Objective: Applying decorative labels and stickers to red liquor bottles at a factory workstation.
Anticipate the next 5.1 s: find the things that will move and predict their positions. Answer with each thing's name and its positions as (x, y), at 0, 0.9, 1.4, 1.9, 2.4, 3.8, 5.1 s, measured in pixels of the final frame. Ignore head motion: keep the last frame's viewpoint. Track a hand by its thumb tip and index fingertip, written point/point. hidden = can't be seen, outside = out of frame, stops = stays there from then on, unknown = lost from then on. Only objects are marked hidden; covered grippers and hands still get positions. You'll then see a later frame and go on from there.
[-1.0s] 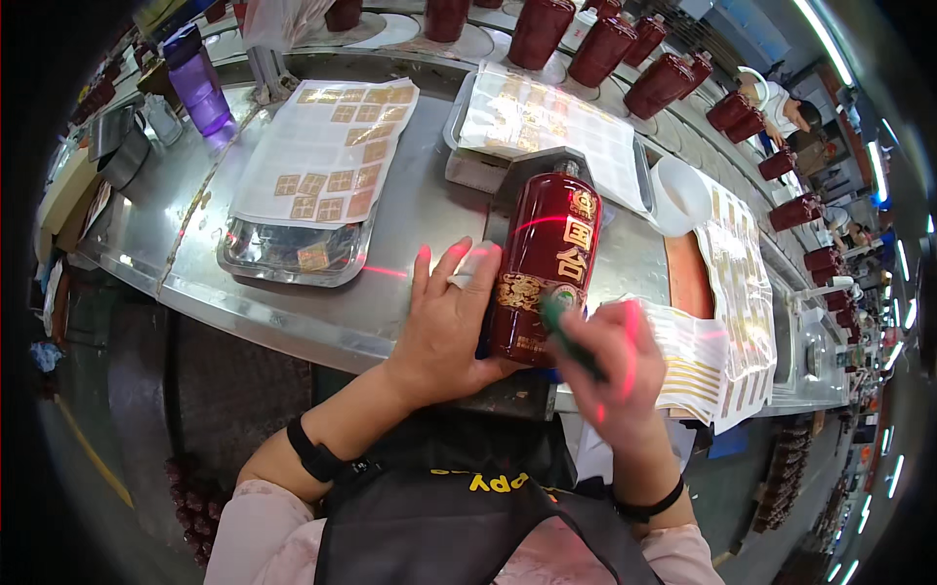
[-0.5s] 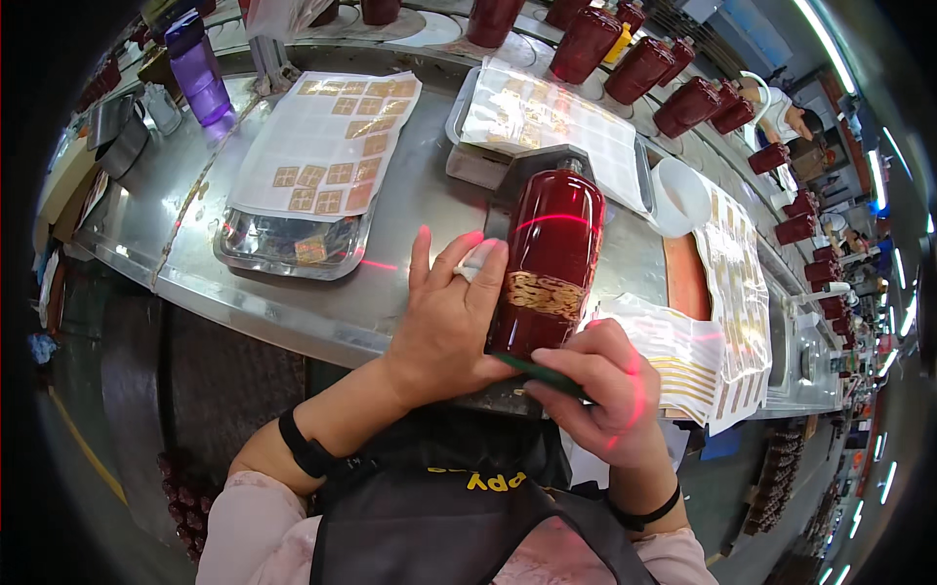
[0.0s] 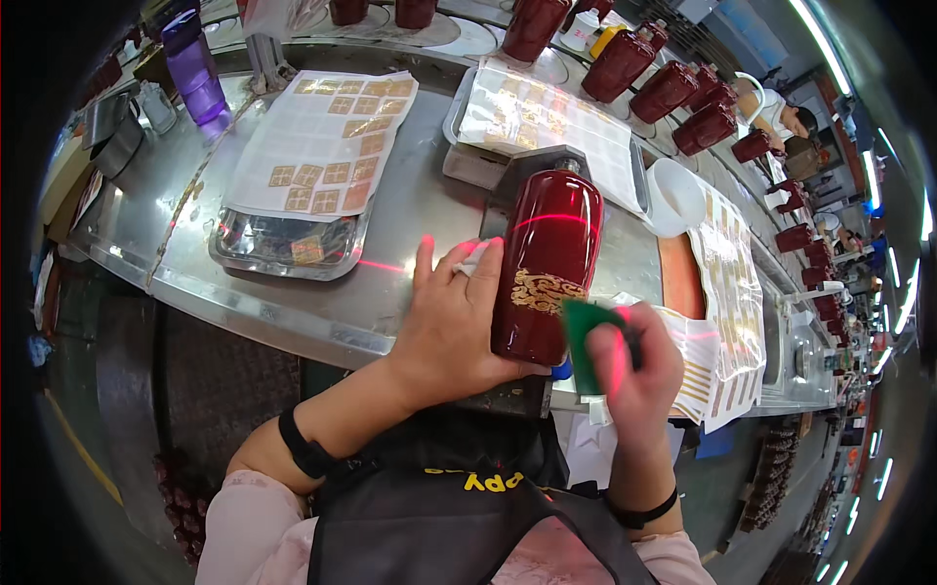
green plastic scraper: (593, 344) (620, 317) (595, 319) (608, 316) (563, 377) (577, 337) (575, 341)
left hand: (540, 370)/(492, 242) (555, 329)/(498, 234) (536, 295)/(495, 234) (529, 362)/(533, 261) (510, 357)/(492, 243) (486, 346)/(547, 317) (524, 362)/(560, 263)
right hand: (582, 339)/(595, 315) (634, 286)/(623, 289) (608, 297)/(600, 292) (619, 297)/(614, 295) (561, 387)/(573, 363) (589, 319)/(580, 318) (592, 320)/(585, 318)

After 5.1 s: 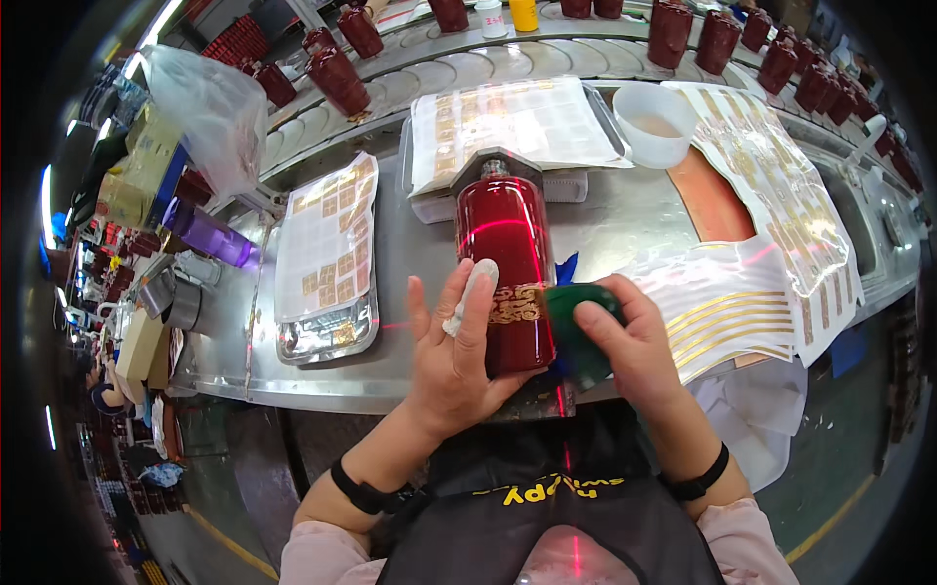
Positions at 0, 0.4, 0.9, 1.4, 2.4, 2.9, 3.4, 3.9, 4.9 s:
green plastic scraper: (580, 329) (606, 319) hidden hidden hidden hidden hidden hidden hidden
thin gold sticker strip: hidden hidden hidden (679, 376) (688, 373) (597, 363) (559, 383) (532, 358) (552, 353)
left hand: (537, 366)/(488, 273) (499, 361)/(452, 283) (512, 364)/(442, 285) (503, 365)/(433, 287) (515, 365)/(439, 289) (521, 366)/(446, 286) (515, 382)/(475, 293) (493, 362)/(482, 358) (508, 355)/(476, 305)
right hand: (586, 301)/(585, 301) (610, 306)/(611, 294) (747, 323)/(727, 302) (725, 380)/(713, 357) (717, 372)/(724, 368) (636, 373)/(636, 369) (598, 382)/(589, 377) (571, 363)/(573, 355) (586, 346)/(587, 349)

